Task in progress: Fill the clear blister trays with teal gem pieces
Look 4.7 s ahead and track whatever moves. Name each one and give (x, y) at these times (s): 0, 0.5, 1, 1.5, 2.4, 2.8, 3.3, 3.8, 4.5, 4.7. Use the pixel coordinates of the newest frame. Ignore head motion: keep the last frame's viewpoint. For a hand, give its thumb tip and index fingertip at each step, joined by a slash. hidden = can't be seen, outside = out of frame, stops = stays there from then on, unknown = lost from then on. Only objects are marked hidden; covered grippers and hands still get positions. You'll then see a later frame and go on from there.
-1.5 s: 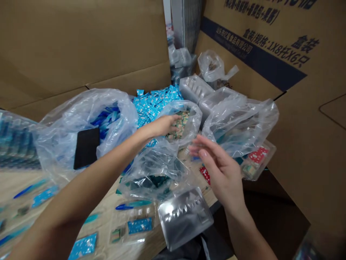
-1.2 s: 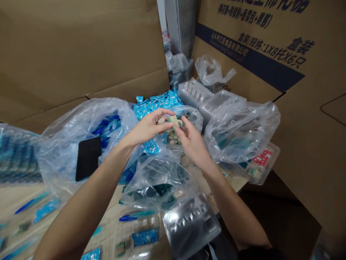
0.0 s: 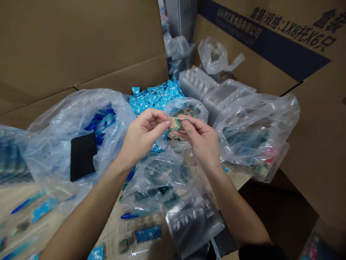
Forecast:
stack of small green-and-tan striped squares: (175, 123) (171, 130) (164, 127) (167, 130) (170, 135) (172, 133) (177, 132) (177, 135) stops
left hand: (171, 123)/(166, 121) (170, 130)/(164, 127) (162, 130)/(155, 125) (159, 133)/(160, 128) (163, 140)/(166, 128) (166, 142)/(175, 140) (172, 143)/(177, 139) (169, 139)/(175, 132) (170, 142)/(178, 133) (165, 139)/(173, 134)
right hand: (180, 120)/(176, 117) (183, 113)/(180, 115) (171, 131)/(162, 126) (167, 136)/(162, 124) (170, 141)/(162, 126) (169, 140)/(164, 128) (175, 138)/(172, 129) (175, 142)/(169, 129) (178, 142)/(168, 127) (179, 140)/(167, 129)

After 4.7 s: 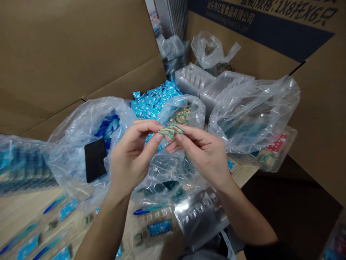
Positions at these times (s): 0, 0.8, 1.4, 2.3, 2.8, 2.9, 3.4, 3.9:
stack of small green-and-tan striped squares: (170, 131) (172, 139) (169, 142) (140, 225) outside outside outside outside
left hand: (161, 135)/(166, 128) (161, 145)/(168, 139) (162, 149)/(168, 143) (137, 232)/(136, 216) outside outside outside outside
right hand: (174, 135)/(162, 125) (178, 137)/(166, 128) (178, 144)/(162, 138) (150, 217)/(125, 218) outside outside outside outside

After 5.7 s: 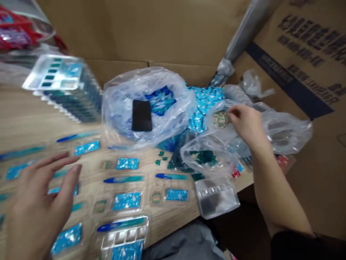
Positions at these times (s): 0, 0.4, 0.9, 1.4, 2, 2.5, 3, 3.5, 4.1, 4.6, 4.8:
right hand: (229, 113)/(225, 114) (204, 127)/(204, 123) (210, 126)/(208, 125) (242, 117)/(243, 111) (239, 118)/(241, 113) (239, 119)/(239, 113) (240, 120)/(242, 114) (250, 117)/(256, 115) (244, 118)/(244, 115) (246, 118)/(247, 111) (245, 116)/(245, 109)

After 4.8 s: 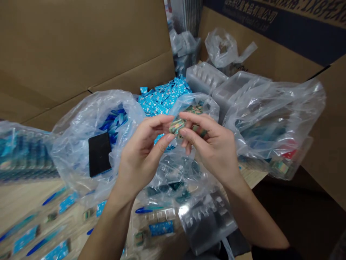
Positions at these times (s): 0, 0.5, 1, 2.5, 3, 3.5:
stack of small green-and-tan striped squares: (177, 127) (179, 138) (178, 147) (115, 159) outside hidden
left hand: (174, 135)/(176, 121) (175, 138)/(186, 127) (181, 157)/(194, 134) (117, 159)/(123, 154) outside outside
right hand: (179, 129)/(174, 118) (180, 135)/(162, 130) (177, 142)/(158, 140) (179, 119)/(175, 106) outside/(12, 259) outside

